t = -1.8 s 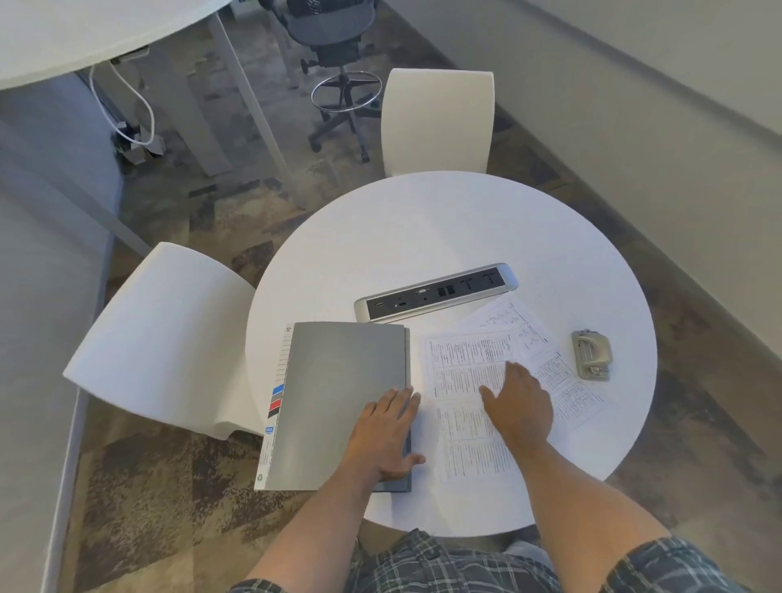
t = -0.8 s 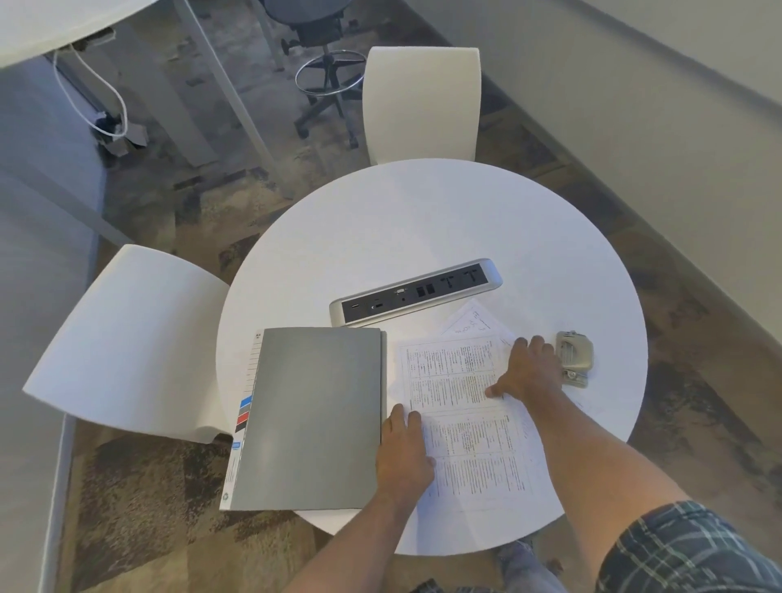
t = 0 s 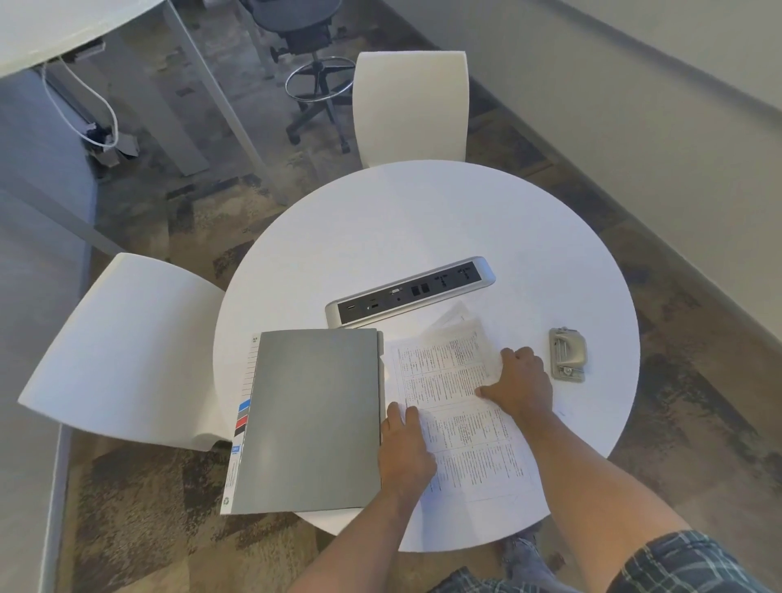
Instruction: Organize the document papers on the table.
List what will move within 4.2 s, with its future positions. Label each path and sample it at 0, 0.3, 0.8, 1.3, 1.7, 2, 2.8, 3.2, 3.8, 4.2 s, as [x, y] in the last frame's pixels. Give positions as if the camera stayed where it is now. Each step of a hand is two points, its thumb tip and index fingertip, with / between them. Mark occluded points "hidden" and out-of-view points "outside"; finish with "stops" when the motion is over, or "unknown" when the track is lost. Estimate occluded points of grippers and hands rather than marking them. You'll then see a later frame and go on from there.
stack of printed papers: [457, 413] [459, 413] [473, 383] [483, 351] [469, 341] [470, 338] [476, 349] [481, 370] [474, 387] [477, 401]
left hand: [426, 451]/[415, 412] [427, 450]/[414, 410] [446, 397]/[389, 376] [439, 360]/[439, 356] [436, 352]/[438, 336] [444, 352]/[442, 323] [447, 389]/[442, 357] [444, 386]/[439, 363] [442, 361]/[435, 356] [424, 401]/[417, 405]
right hand: [476, 391]/[504, 361] [480, 392]/[503, 371] [506, 381]/[505, 364] [522, 354]/[516, 329] [516, 331]/[504, 306] [511, 339]/[505, 318] [502, 387]/[507, 353] [509, 384]/[512, 358] [511, 363]/[513, 354] [511, 386]/[516, 374]

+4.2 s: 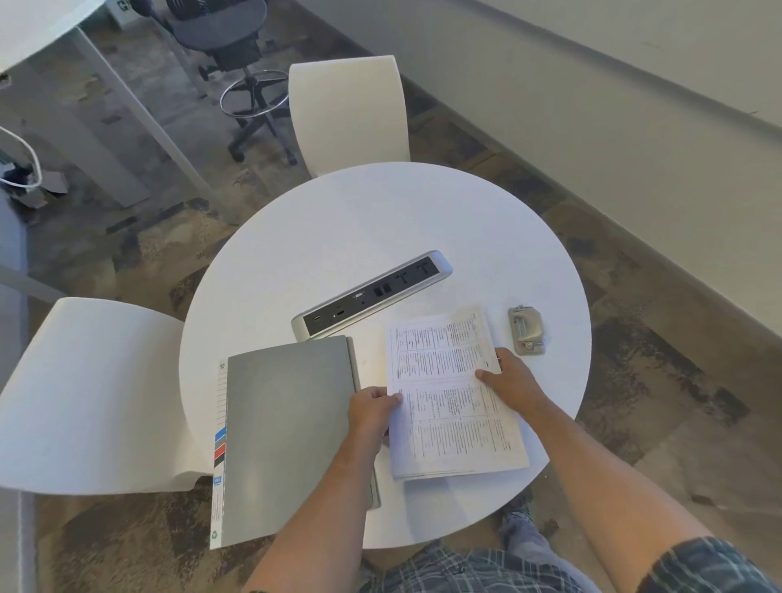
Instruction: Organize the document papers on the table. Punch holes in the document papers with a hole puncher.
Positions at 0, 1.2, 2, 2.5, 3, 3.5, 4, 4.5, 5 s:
gray metal hole puncher: [527, 330] [513, 351] [509, 368] stops
left hand: [400, 397]/[394, 402] [398, 410]/[392, 412] [402, 405]/[396, 411] [404, 406]/[397, 410] [404, 408]/[398, 413] [400, 411]/[394, 415] [396, 413]/[391, 417] [401, 405]/[395, 411] [402, 394]/[397, 398]
right hand: [480, 369]/[483, 357] [519, 348]/[525, 360] [507, 359]/[515, 367] [506, 360]/[517, 376] [513, 355]/[520, 376] [509, 356]/[520, 377] [510, 355]/[519, 362] stops

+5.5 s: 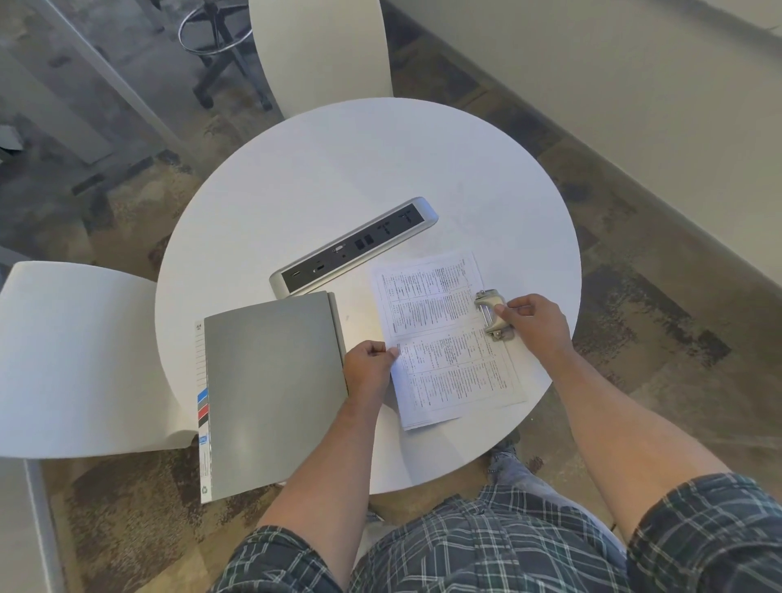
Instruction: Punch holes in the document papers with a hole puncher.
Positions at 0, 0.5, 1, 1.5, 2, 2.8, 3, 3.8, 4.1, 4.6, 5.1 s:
gray metal hole puncher: [495, 315] [494, 315] [493, 315] [495, 315] [498, 315] [497, 305] [499, 303] [501, 301] [501, 302] [534, 283] [528, 282]
right hand: [498, 305]/[511, 308] [496, 308]/[511, 321] [492, 308]/[521, 319] [503, 315]/[529, 313] [499, 314]/[512, 312] [504, 295]/[506, 300] [506, 287]/[505, 289] [501, 287]/[534, 295] [504, 286]/[517, 296] [544, 273]/[563, 288] [534, 271]/[547, 266]

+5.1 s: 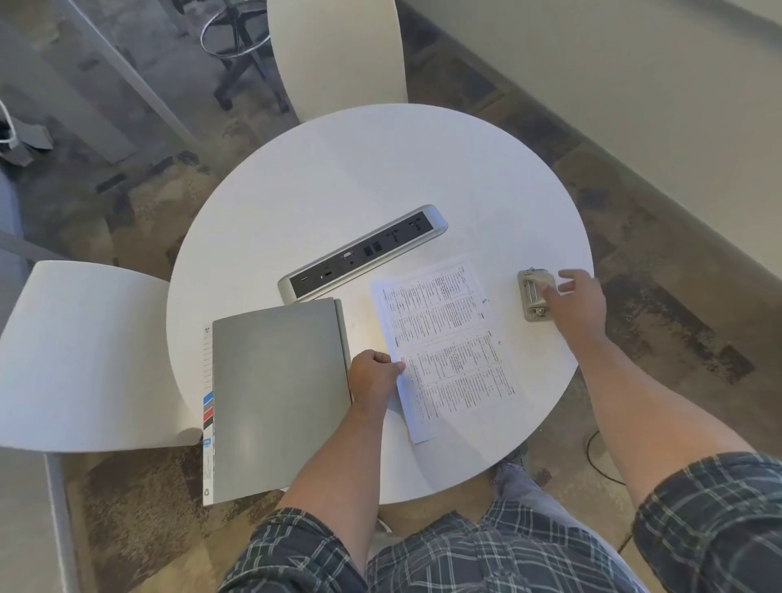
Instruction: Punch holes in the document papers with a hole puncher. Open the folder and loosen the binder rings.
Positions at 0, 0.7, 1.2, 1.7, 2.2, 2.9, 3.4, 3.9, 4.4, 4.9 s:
stack of printed papers: [446, 344] [448, 343] [463, 327] stops
gray ring binder folder: [281, 395] [281, 395] [281, 395] [277, 396] [284, 396] [333, 377] [360, 371] [357, 370] [330, 365] [302, 398]
left hand: [403, 365]/[389, 365] [404, 364]/[394, 367] [408, 356]/[408, 352] [307, 372]/[297, 358] [278, 395]/[207, 408] [305, 389]/[261, 393] [325, 390]/[286, 385] [310, 384]/[291, 390] [281, 360]/[303, 392] [191, 329]/[181, 317]
right hand: [544, 284]/[558, 279] [492, 324]/[493, 304] [515, 330]/[523, 301] [387, 366]/[386, 346] [354, 386]/[347, 366] [404, 349]/[397, 331] [399, 345]/[414, 335] [401, 323]/[415, 344] [316, 355]/[315, 360] [262, 414]/[306, 358]

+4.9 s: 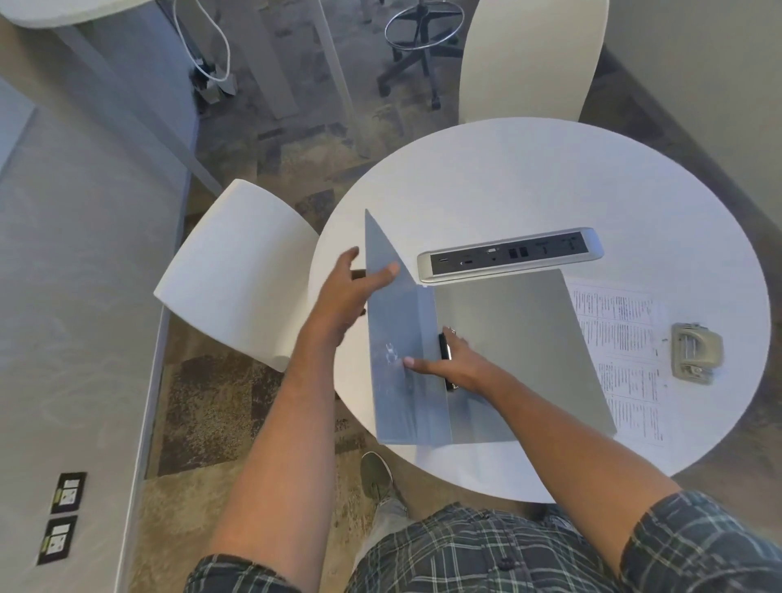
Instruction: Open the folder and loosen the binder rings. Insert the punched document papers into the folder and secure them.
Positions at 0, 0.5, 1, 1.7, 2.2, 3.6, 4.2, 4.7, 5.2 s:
left hand: [395, 262]/[367, 253] [328, 335]/[320, 294] [410, 382]/[429, 339] [456, 384]/[451, 341] [448, 384]/[446, 363] [456, 394]/[448, 384] [452, 395]/[438, 386] [457, 391]/[437, 387] [459, 391]/[440, 387]
right hand: [403, 359]/[436, 328] [449, 385]/[461, 325] [463, 381]/[456, 347] [460, 380]/[456, 362] [470, 378]/[463, 355] [457, 380]/[457, 363] [567, 349]/[578, 336] [602, 380]/[666, 400] [608, 379]/[661, 397]

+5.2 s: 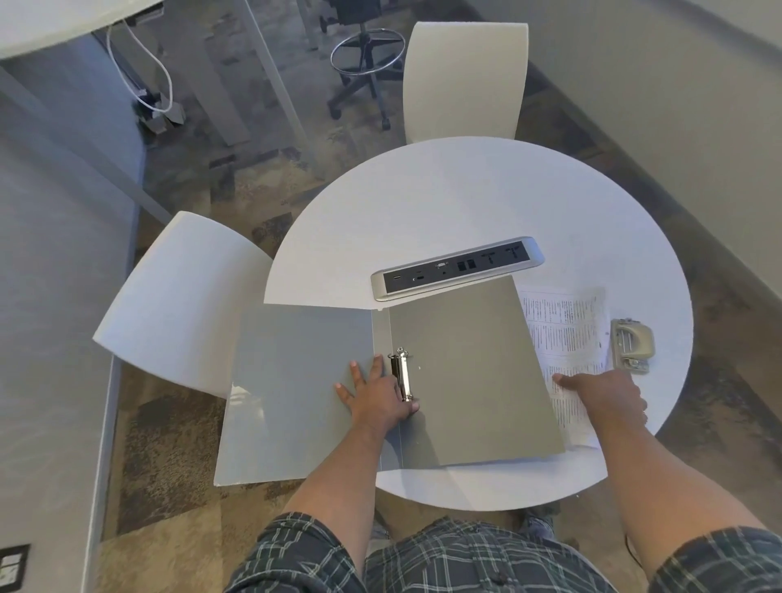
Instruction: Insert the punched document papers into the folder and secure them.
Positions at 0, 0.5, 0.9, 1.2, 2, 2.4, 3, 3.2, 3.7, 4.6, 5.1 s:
stack of printed papers: [562, 366] [568, 305] [560, 277] [514, 238] [400, 320] [439, 348] [456, 368] [459, 368] [469, 377] stops
left hand: [419, 407]/[400, 405] [434, 363]/[409, 357] [392, 294]/[411, 308] [411, 287]/[424, 287] [416, 296]/[412, 315] [409, 333]/[409, 336] [396, 345]/[397, 348] [401, 345]/[399, 348] [409, 354]/[404, 355] [392, 356]/[396, 353] [417, 399]/[414, 402]
right hand: [557, 380]/[606, 391] [605, 311]/[610, 313] [612, 234]/[614, 237] [584, 221]/[590, 243] [417, 307]/[400, 314] [458, 356]/[456, 341] [487, 381]/[486, 369] [491, 382]/[491, 371] [499, 388]/[500, 381] stops

